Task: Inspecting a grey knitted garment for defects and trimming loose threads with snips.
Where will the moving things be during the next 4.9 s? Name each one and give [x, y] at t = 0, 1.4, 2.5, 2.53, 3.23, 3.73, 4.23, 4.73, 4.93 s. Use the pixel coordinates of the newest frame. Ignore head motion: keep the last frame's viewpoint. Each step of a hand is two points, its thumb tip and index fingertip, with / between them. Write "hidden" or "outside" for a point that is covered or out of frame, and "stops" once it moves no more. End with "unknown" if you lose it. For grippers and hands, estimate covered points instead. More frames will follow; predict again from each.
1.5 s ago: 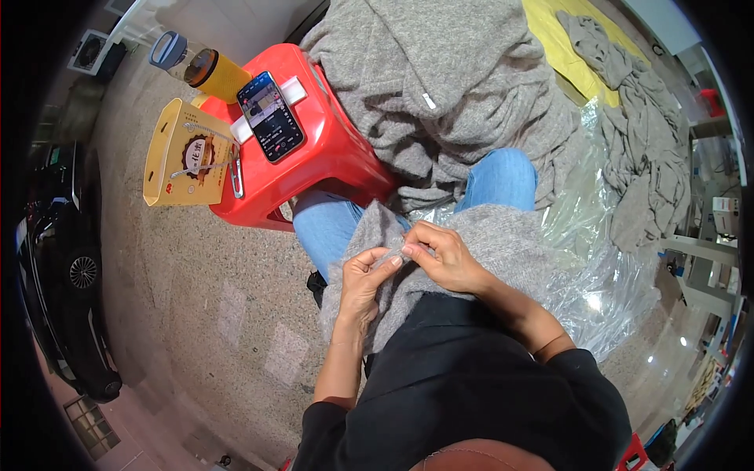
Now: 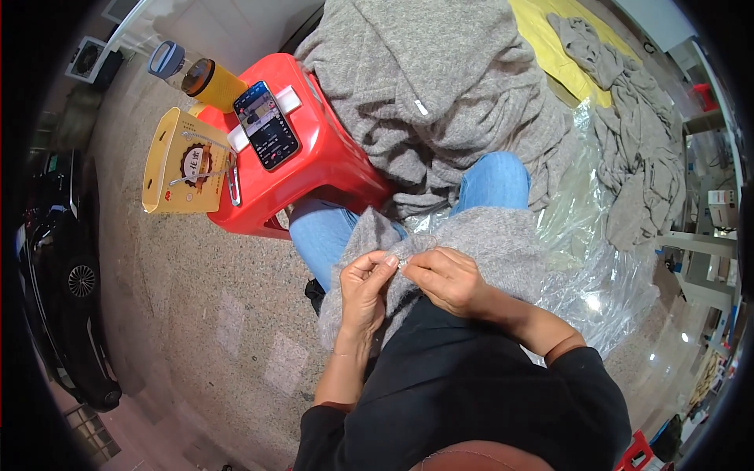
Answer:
grey knitted garment: [430, 243] [417, 262] [415, 270] [415, 270] [412, 272] [424, 235] [421, 257] [423, 242] [440, 234]
left hand: [394, 262]/[394, 257] [348, 270]/[348, 265] [386, 266]/[384, 256] [385, 265]/[384, 255] [390, 262]/[387, 255] [385, 259]/[383, 253] [338, 264]/[343, 259] [382, 265]/[384, 259] [390, 268]/[383, 258]
right hand: [421, 278]/[411, 269] [460, 247]/[449, 225] [402, 248]/[408, 252] [402, 250]/[408, 252] [398, 247]/[407, 248] [396, 271]/[406, 267] [476, 240]/[467, 225] [410, 282]/[405, 274] [414, 272]/[410, 267]

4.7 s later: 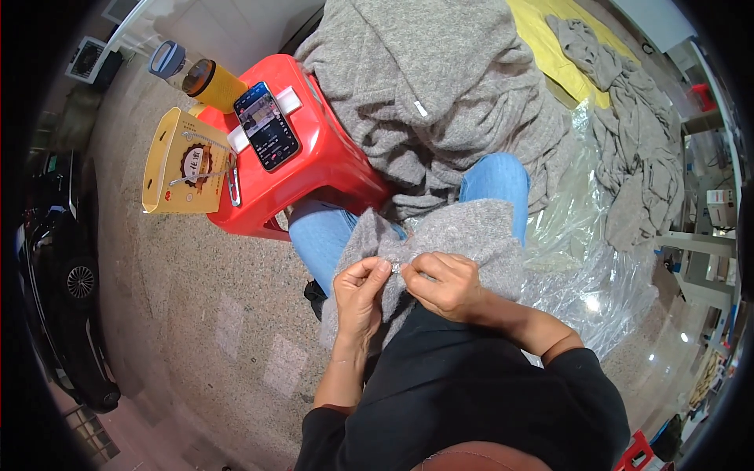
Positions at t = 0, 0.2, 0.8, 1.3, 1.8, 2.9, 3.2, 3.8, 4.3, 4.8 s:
grey knitted garment: [426, 243] [444, 235] [457, 235] [452, 240] [451, 233] [454, 238] [453, 235] [436, 258] [404, 248] [403, 243]
left hand: [386, 265]/[387, 260] [393, 268]/[387, 258] [385, 275]/[383, 269] [376, 268]/[372, 262] [376, 270]/[377, 264] [378, 272]/[379, 269] [368, 261]/[371, 261] [322, 264]/[328, 265] [375, 259]/[379, 256] [395, 273]/[388, 264]
right hand: [414, 283]/[409, 275] [418, 273]/[414, 268] [411, 279]/[400, 268] [396, 270]/[405, 265] [404, 269]/[405, 259] [385, 279]/[392, 272] [384, 276]/[392, 268] [447, 243]/[438, 229] [426, 282]/[415, 274] [417, 270]/[408, 262]

